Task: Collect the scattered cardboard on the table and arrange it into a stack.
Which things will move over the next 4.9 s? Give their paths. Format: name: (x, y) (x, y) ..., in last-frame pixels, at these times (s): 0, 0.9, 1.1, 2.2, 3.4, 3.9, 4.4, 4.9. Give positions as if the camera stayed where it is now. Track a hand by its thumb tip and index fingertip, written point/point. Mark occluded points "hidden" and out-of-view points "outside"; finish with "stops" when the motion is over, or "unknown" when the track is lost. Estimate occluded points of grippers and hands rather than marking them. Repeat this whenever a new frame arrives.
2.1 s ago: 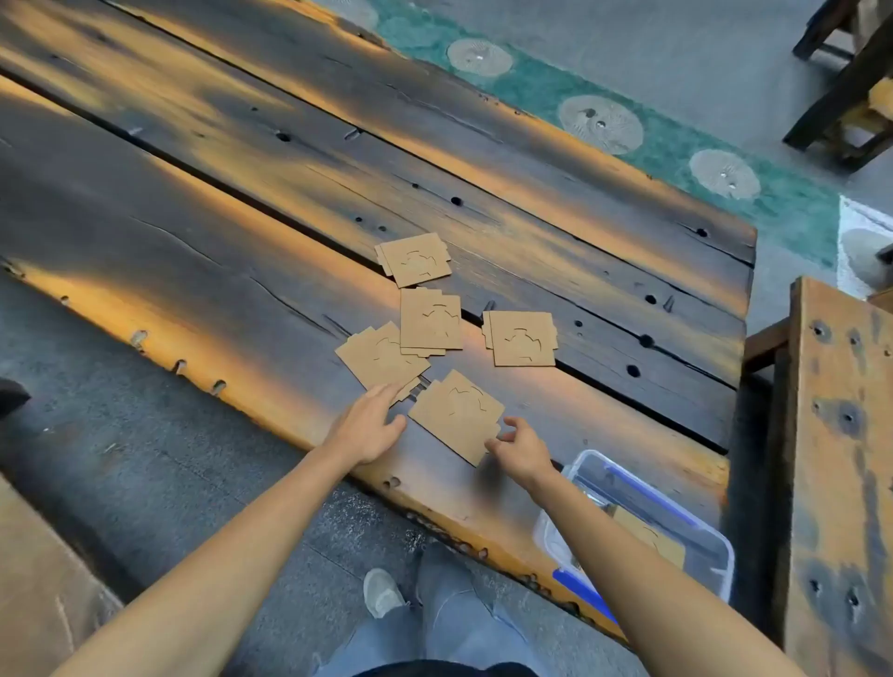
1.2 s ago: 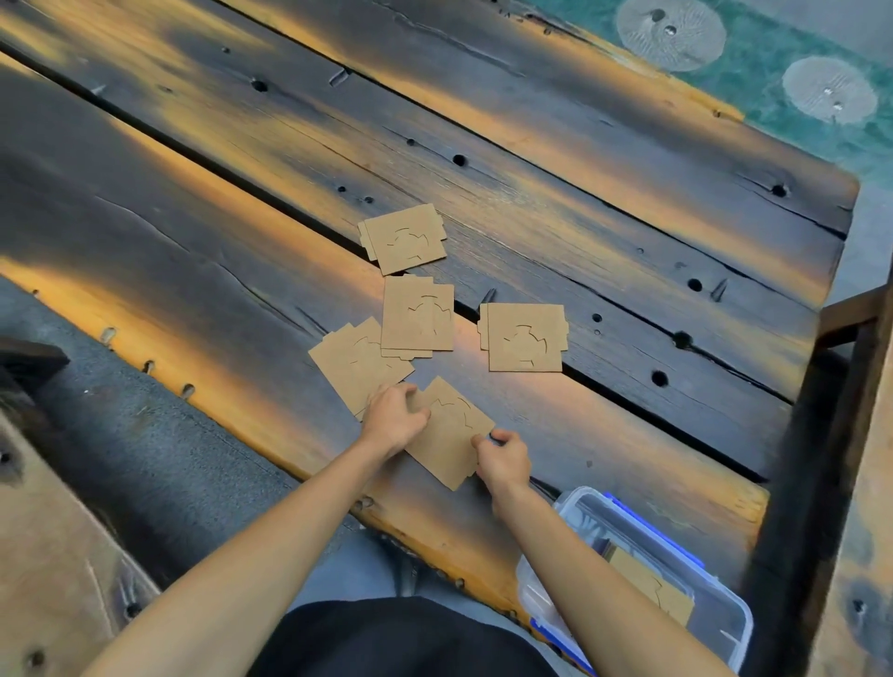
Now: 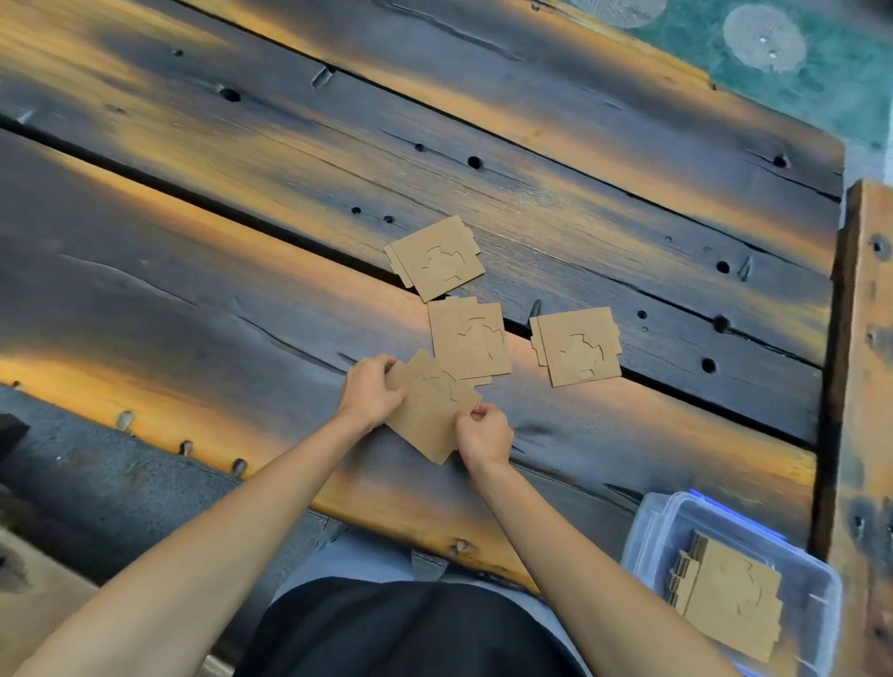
brown cardboard piece: (428, 406) (418, 427) (425, 422) (470, 345) (467, 346) (454, 303) (443, 267) (447, 265)
left hand: (401, 393)/(398, 367) (391, 416)/(398, 390) (399, 411)/(402, 379) (446, 328)/(435, 313) (438, 334)/(433, 308) (435, 273)/(423, 273) (433, 230)/(431, 228) (431, 237)/(430, 228)
right hand: (466, 415)/(461, 418) (469, 424)/(472, 418) (474, 418)/(475, 411) (502, 341)/(503, 338) (504, 337)/(503, 331) (486, 316)/(489, 314) (463, 282)/(468, 287) (469, 277)/(467, 288)

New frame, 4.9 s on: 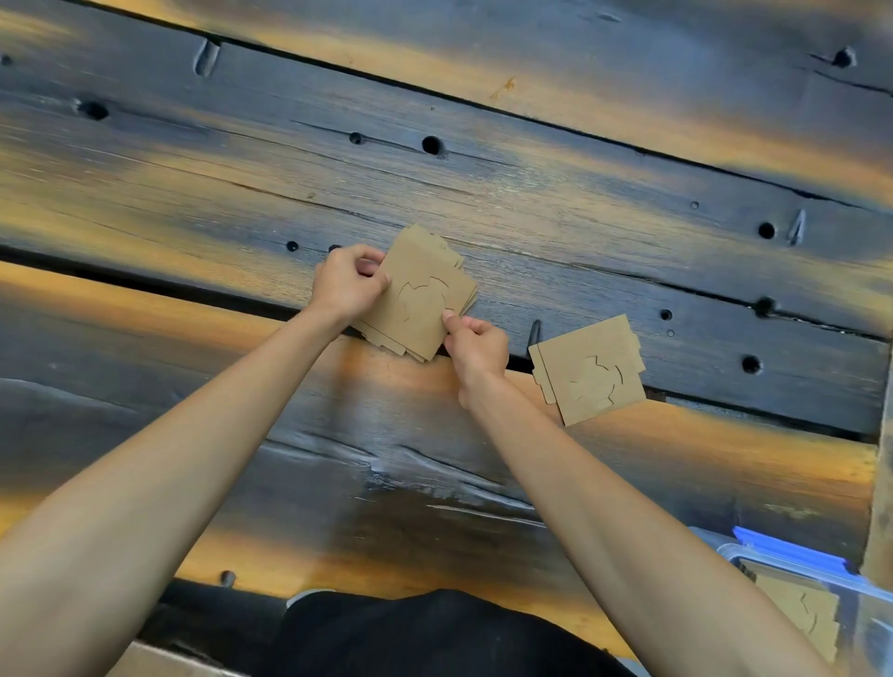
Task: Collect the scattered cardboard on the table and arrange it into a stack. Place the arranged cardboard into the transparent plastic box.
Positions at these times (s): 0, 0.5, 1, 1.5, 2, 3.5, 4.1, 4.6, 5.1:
brown cardboard piece: (417, 297) (446, 337) (465, 389) (468, 421) (478, 417) (592, 382) (605, 409) (632, 479) (694, 552)
left hand: (389, 273)/(386, 258) (415, 351)/(409, 335) (441, 396)/(409, 325) (432, 426)/(438, 405) (441, 424)/(442, 402) (585, 351)/(587, 318) (595, 400)/(582, 373) (624, 469)/(609, 410) (703, 530)/(680, 492)
right hand: (445, 314)/(446, 323) (479, 325)/(481, 319) (494, 368)/(494, 348) (470, 431)/(480, 403) (492, 436)/(501, 410) (610, 399)/(614, 410) (637, 406)/(643, 393) (667, 450)/(667, 419) (731, 521)/(731, 485)

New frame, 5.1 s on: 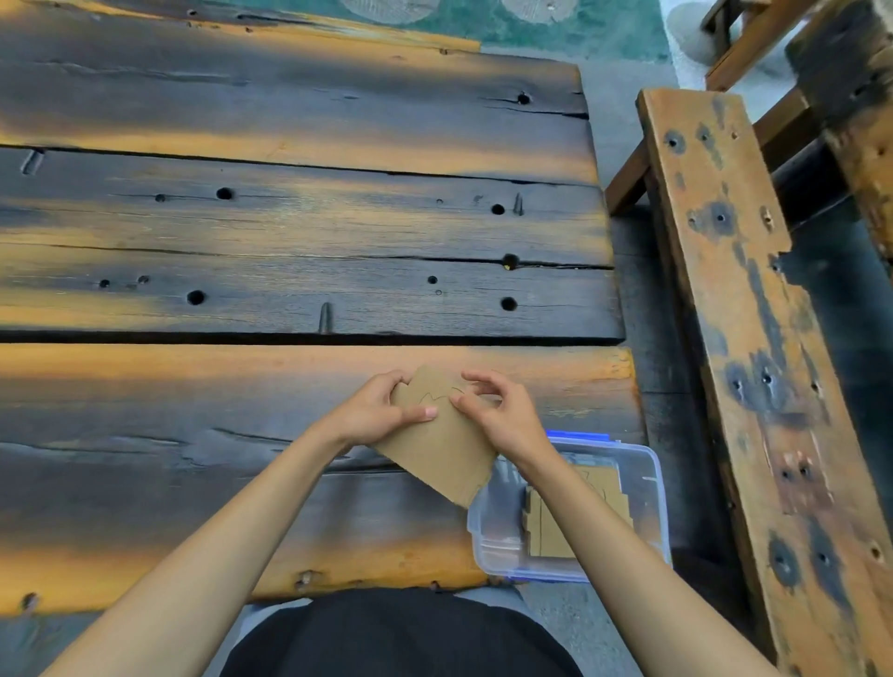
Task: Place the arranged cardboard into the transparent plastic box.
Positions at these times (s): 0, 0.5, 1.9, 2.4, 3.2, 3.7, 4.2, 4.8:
brown cardboard piece: (441, 436) (464, 416) (560, 510) (574, 513) (568, 513) (570, 506) (581, 502) (581, 502)
left hand: (437, 411)/(427, 393) (453, 405)/(438, 385) (548, 518)/(536, 490) (563, 520)/(538, 493) (538, 516)/(530, 503) (526, 510)/(519, 497) (477, 546)/(466, 505) outside
right hand: (454, 396)/(462, 375) (525, 405)/(501, 412) (666, 500)/(650, 509) (654, 508)/(636, 522) (624, 520)/(613, 517) (638, 514)/(621, 507) (547, 510)/(535, 489) (315, 674)/(306, 598)

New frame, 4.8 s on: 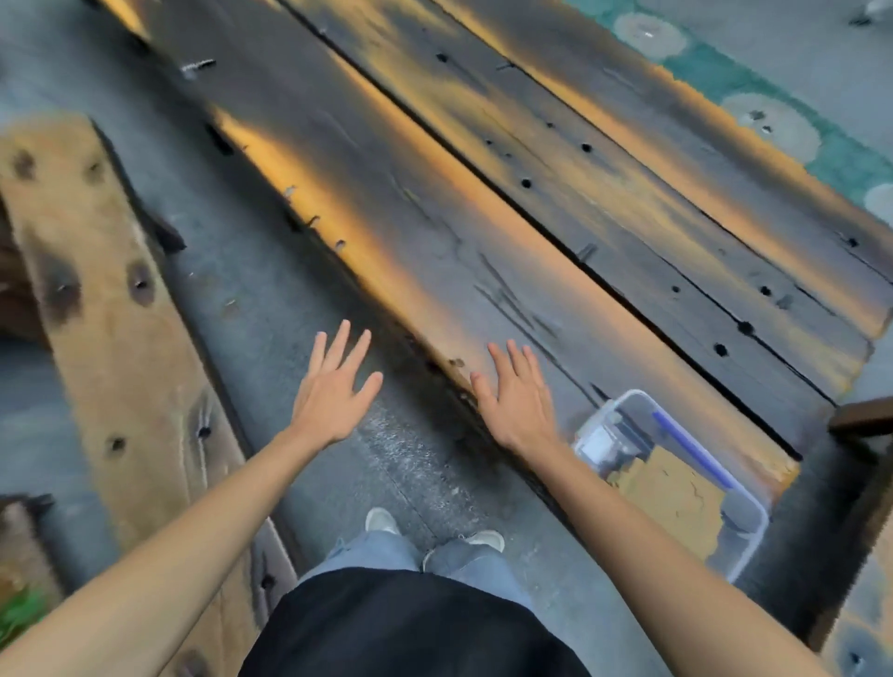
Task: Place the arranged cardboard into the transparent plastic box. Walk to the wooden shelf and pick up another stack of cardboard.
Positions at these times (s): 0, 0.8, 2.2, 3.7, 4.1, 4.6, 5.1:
left hand: (377, 374)/(364, 332) (135, 465)/(77, 441) unknown
right hand: (479, 372)/(495, 343) (209, 393)/(215, 342) unknown

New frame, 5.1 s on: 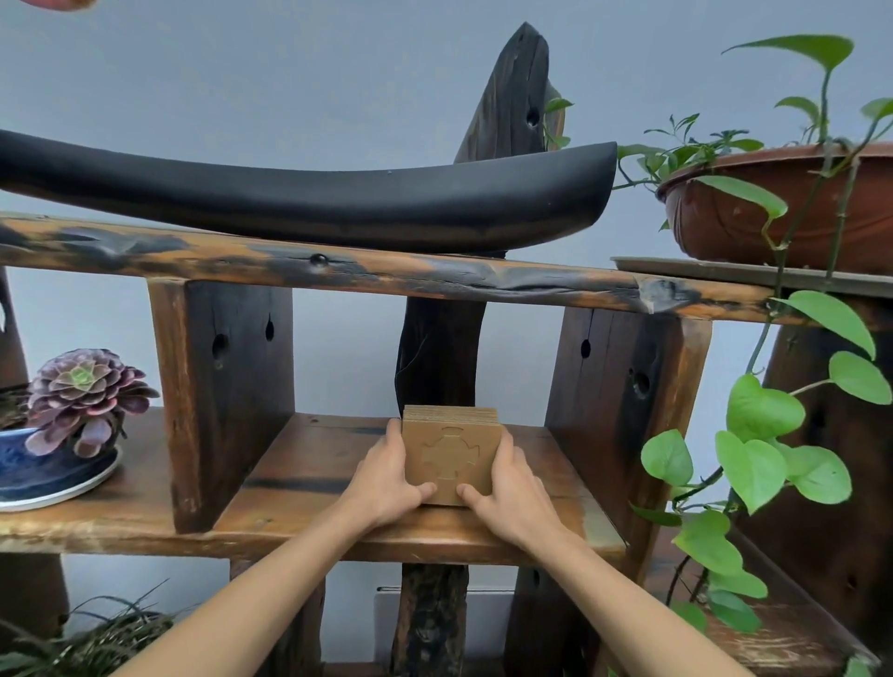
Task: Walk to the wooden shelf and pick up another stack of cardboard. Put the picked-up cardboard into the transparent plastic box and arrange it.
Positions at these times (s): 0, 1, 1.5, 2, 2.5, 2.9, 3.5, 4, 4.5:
thick stack of brown cardboard: (451, 455) (447, 481) (469, 515) (454, 480) (455, 480) (490, 499) outside outside hidden
left hand: (442, 487)/(414, 431) (431, 505)/(405, 458) (449, 543)/(428, 478) (441, 510)/(414, 460) (424, 506)/(416, 455) (451, 526)/(437, 463) outside/(480, 666) outside unknown
right hand: (457, 485)/(494, 428) (456, 509)/(491, 444) (481, 537)/(502, 497) (471, 505)/(498, 448) (464, 505)/(494, 453) (495, 534)/(536, 481) outside outside unknown

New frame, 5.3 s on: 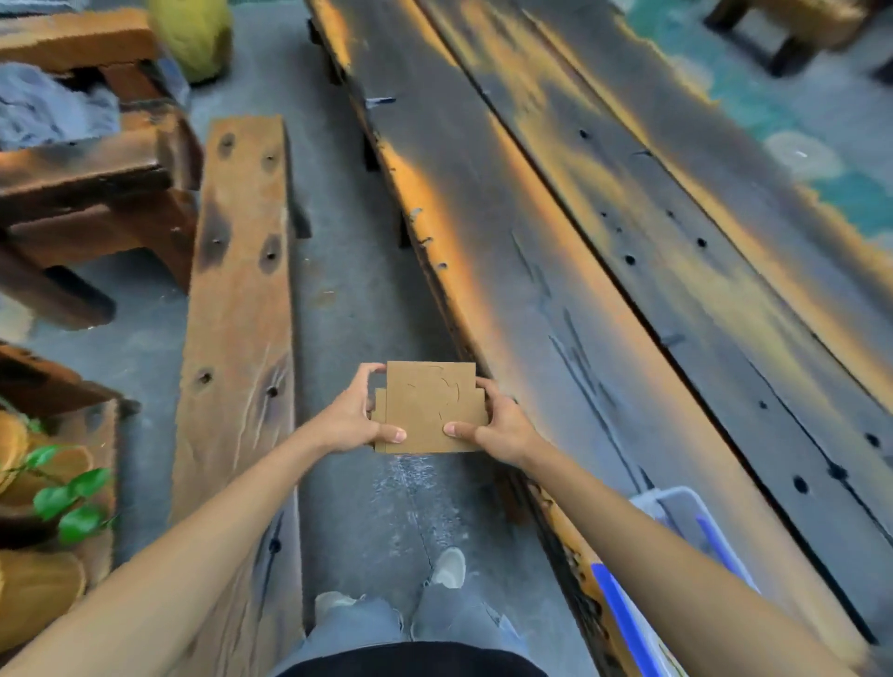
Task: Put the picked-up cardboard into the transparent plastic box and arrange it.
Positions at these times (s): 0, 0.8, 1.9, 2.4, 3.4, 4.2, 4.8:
thick stack of brown cardboard: (430, 406) (641, 477) (731, 630) (704, 635) (702, 639) (695, 651) (697, 645)
left hand: (402, 442)/(389, 376) (608, 480)/(612, 432) (697, 604)/(703, 563) (680, 609)/(688, 581) (705, 616)/(680, 578) (722, 654)/(674, 599) (705, 645)/(673, 610)
right hand: (443, 433)/(464, 386) (645, 504)/(680, 481) (724, 660)/(777, 669) outside (770, 641)/(756, 641) (700, 632)/(717, 608) outside/(764, 649)

